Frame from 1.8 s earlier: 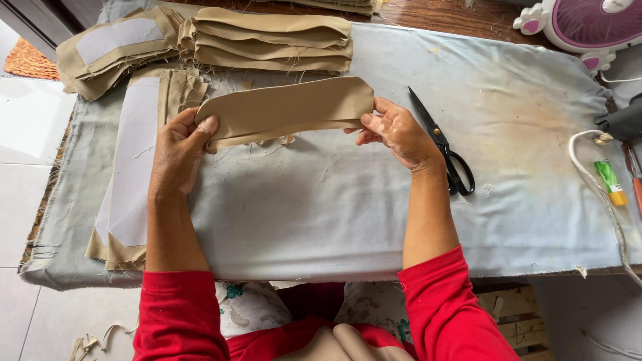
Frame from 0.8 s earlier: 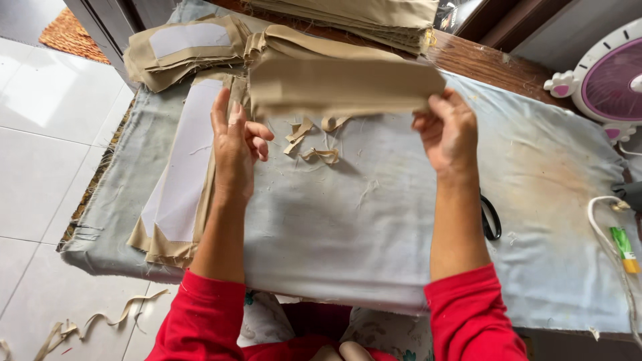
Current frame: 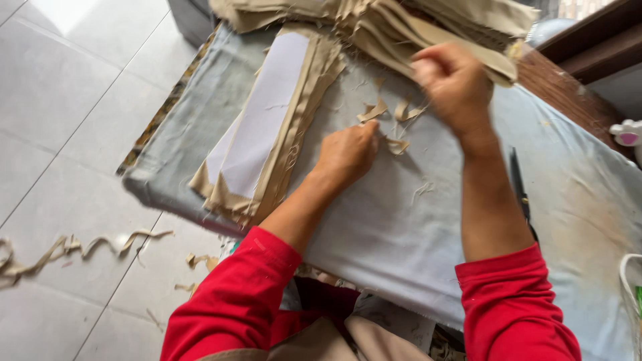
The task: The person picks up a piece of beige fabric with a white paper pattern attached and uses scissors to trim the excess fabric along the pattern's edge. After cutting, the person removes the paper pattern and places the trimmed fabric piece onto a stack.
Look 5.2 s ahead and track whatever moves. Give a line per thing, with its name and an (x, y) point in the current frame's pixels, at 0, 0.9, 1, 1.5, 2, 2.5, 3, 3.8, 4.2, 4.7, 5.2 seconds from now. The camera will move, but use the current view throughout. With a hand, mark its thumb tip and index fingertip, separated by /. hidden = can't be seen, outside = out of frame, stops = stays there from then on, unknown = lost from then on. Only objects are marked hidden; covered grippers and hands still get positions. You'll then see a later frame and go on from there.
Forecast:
beige fabric piece with white pattern: (269, 120) (278, 111) (296, 103) (321, 158) (305, 146) (272, 119) (304, 150) (309, 125) (312, 92) (299, 85) (305, 96)
black scissors: (523, 199) (523, 199) (523, 199) (523, 199) (523, 199) (523, 199) (523, 199) (523, 228) (482, 168) (414, 156) (413, 160)
left hand: (373, 140)/(371, 136) (372, 127)/(362, 124) (357, 118)/(330, 129) (324, 121)/(319, 87) (292, 163)/(305, 133) (201, 170)/(224, 143) (369, 157)/(374, 155) (402, 127)/(397, 119) (407, 80)/(391, 73) (383, 70)/(372, 57) (395, 86)/(379, 74)
right hand: (426, 69)/(420, 60) (268, 168)/(268, 170) (301, 148)/(294, 147) (382, 179)/(366, 170) (397, 141)/(394, 135) (411, 145)/(410, 140) (436, 167)/(434, 150) (527, 264)/(512, 252) (470, 219)/(458, 210) (421, 211)/(399, 198) (414, 207)/(399, 203)

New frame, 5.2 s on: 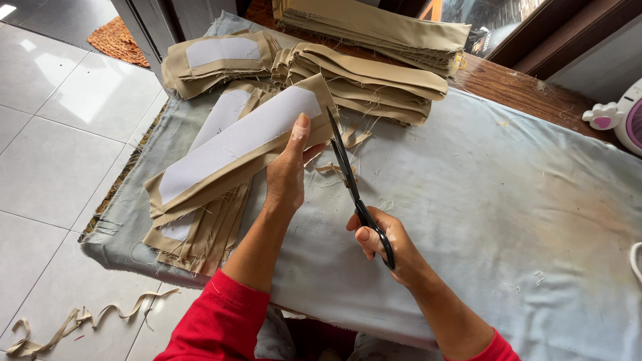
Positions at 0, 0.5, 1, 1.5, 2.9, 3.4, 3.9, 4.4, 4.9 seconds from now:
beige fabric piece with white pattern: (244, 143) (242, 144) (250, 150) (251, 149) (250, 136) (260, 137) (258, 136) (309, 156) (302, 143)
black scissors: (351, 183) (350, 185) (353, 182) (355, 182) (352, 188) (357, 185) (357, 187) (402, 158) (393, 162)
left hand: (307, 121)/(302, 113) (303, 122)/(301, 114) (315, 129)/(315, 121) (323, 134)/(321, 126) (315, 139)/(308, 129) (323, 151)/(317, 138) (321, 156)/(313, 140) (374, 207)/(373, 168) (330, 160)/(331, 117)
right hand: (357, 228)/(349, 227) (354, 227)/(353, 235) (355, 225)/(352, 233) (352, 224)/(353, 235) (352, 229)/(353, 238) (358, 228)/(357, 237) (357, 230)/(362, 244) (383, 191)/(383, 210) (374, 210)/(381, 221)

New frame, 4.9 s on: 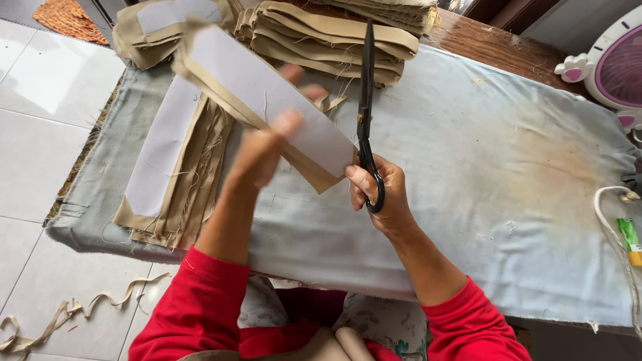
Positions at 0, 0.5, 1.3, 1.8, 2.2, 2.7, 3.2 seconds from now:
beige fabric piece with white pattern: (269, 105) (240, 75) (239, 77) (236, 75) (230, 72) (249, 74) (253, 139)
black scissors: (364, 120) (369, 177) (376, 189) (376, 188) (375, 185) (387, 169) (337, 103)
left hand: (297, 118)/(297, 76) (294, 112)/(297, 98) (308, 113)/(302, 98) (306, 110)/(302, 95) (303, 105)/(304, 94) (306, 121)/(298, 108) (211, 128)/(256, 135)
right hand: (349, 171)/(357, 181) (383, 221)/(383, 225) (387, 230)/(391, 233) (387, 230)/(394, 234) (386, 229)/(393, 233) (391, 211)/(390, 212) (328, 140)/(328, 145)

